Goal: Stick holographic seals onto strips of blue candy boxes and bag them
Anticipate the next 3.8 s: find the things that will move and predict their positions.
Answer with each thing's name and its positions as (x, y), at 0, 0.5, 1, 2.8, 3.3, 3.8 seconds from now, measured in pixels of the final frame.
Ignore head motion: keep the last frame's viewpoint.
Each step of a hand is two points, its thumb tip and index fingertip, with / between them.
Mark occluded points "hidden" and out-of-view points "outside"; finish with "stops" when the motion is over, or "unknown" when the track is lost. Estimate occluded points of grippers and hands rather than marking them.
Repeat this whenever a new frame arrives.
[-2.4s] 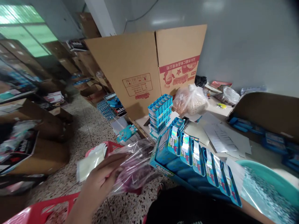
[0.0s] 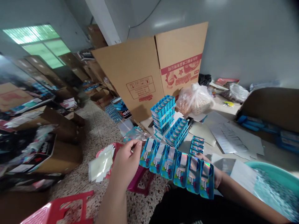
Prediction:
strip of blue candy boxes: (177, 167) (171, 165) (176, 165) (197, 159) (195, 152) (195, 152)
clear plastic bag: (138, 137) (138, 134) (135, 123) hidden hidden hidden
left hand: (142, 141)/(143, 144) (146, 139)/(146, 140) (158, 145)/(161, 142) (195, 184)/(193, 160) (195, 172)/(192, 163) (195, 171)/(194, 159)

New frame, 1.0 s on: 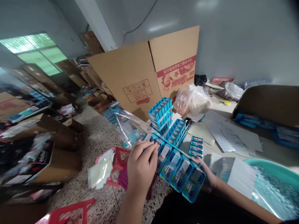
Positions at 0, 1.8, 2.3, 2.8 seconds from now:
strip of blue candy boxes: (174, 167) (196, 160) (194, 153) (195, 153)
left hand: (155, 148)/(158, 144) (195, 185)/(193, 160) (195, 172)/(192, 163) (195, 172)/(194, 160)
right hand: (191, 158)/(177, 163) (205, 170)/(208, 163) (203, 169)/(199, 167) (202, 172)/(199, 166)

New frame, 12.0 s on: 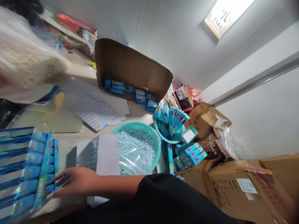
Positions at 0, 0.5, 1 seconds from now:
strip of blue candy boxes: (23, 171) (16, 175) (7, 180)

